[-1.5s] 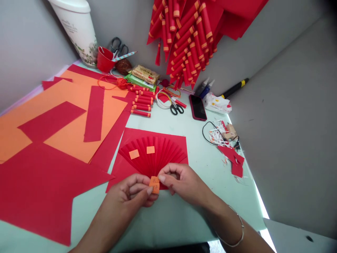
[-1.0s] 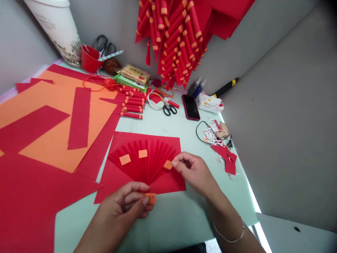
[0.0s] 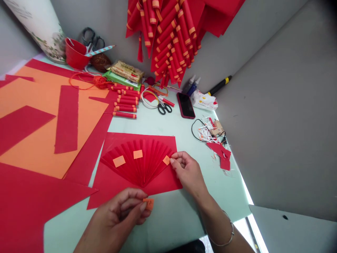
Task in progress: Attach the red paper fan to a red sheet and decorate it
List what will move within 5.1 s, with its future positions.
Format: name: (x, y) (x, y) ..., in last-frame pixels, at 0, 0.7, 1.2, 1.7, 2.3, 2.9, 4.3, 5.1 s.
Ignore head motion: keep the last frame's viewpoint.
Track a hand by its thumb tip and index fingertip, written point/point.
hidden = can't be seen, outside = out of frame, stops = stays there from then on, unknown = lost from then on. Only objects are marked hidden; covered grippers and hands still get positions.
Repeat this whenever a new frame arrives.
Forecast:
small orange paper square: (148, 204) (147, 201) (147, 203) (158, 152) (156, 152) stops
left hand: (147, 200)/(144, 200) (148, 198)/(142, 193) (149, 202)/(144, 195) (146, 202)/(145, 197) (147, 201)/(146, 199) (147, 202)/(146, 200) (142, 201)/(145, 183) (150, 178)/(146, 160)
right hand: (171, 159)/(171, 160) (163, 181)/(162, 177) (153, 200)/(156, 204) (164, 151)/(165, 155) (161, 149)/(163, 154) (161, 149)/(160, 152) (163, 151)/(156, 149) (171, 147)/(165, 145)

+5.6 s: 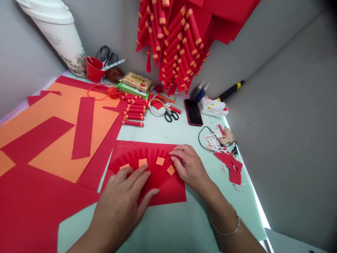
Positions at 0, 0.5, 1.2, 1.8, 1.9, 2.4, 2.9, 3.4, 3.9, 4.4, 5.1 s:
right hand: (174, 157)/(168, 154) (164, 163)/(161, 158) (162, 164)/(159, 158) (177, 161)/(177, 160) (178, 165)/(179, 165) (171, 174)/(175, 169) (172, 173)/(176, 172) (171, 173)/(175, 174) (174, 172)/(175, 175) (174, 169)/(176, 171) (174, 169)/(170, 168)

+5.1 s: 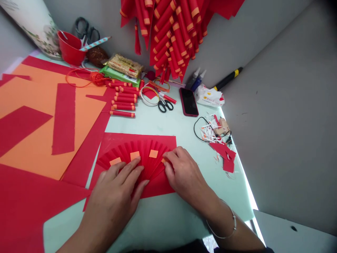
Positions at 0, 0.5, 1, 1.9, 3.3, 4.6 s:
right hand: (168, 162)/(164, 161) (168, 161)/(166, 159) (169, 161)/(171, 162) stops

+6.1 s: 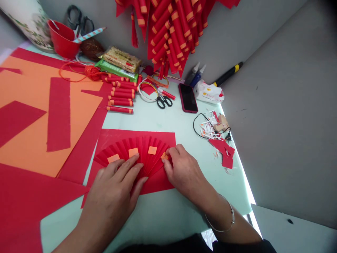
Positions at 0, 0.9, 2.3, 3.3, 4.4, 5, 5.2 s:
left hand: (144, 177)/(142, 164) (144, 177)/(143, 163) (143, 178)/(142, 164) (147, 183)/(149, 172) (158, 192)/(162, 175) stops
right hand: (166, 158)/(168, 158) (169, 161)/(161, 159) (173, 158)/(169, 157) (166, 160)/(170, 161) (168, 156)/(168, 160) (168, 152)/(168, 157) (168, 151)/(168, 156)

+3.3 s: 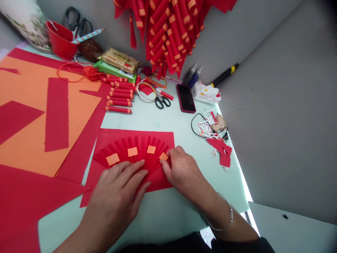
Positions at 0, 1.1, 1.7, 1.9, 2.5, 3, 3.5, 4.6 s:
left hand: (145, 182)/(148, 171) (156, 190)/(161, 174) (157, 189)/(161, 174) stops
right hand: (164, 160)/(168, 160) (166, 155)/(166, 159) (167, 152)/(167, 156) (166, 151)/(167, 155) (165, 152)/(164, 150) (163, 153)/(161, 151) (164, 155)/(162, 150) (166, 157)/(167, 155)

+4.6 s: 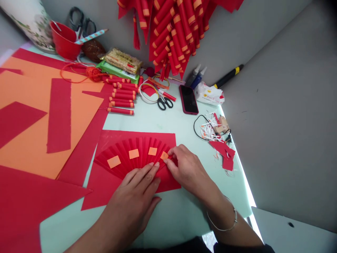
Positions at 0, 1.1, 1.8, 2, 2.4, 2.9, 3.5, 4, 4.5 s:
right hand: (168, 159)/(169, 158) (168, 158)/(168, 154) (166, 157)/(167, 156) (166, 159)/(168, 155) (166, 157)/(167, 158) (166, 157)/(167, 159) (175, 165)/(168, 167) (175, 165)/(170, 168) (172, 165)/(168, 168)

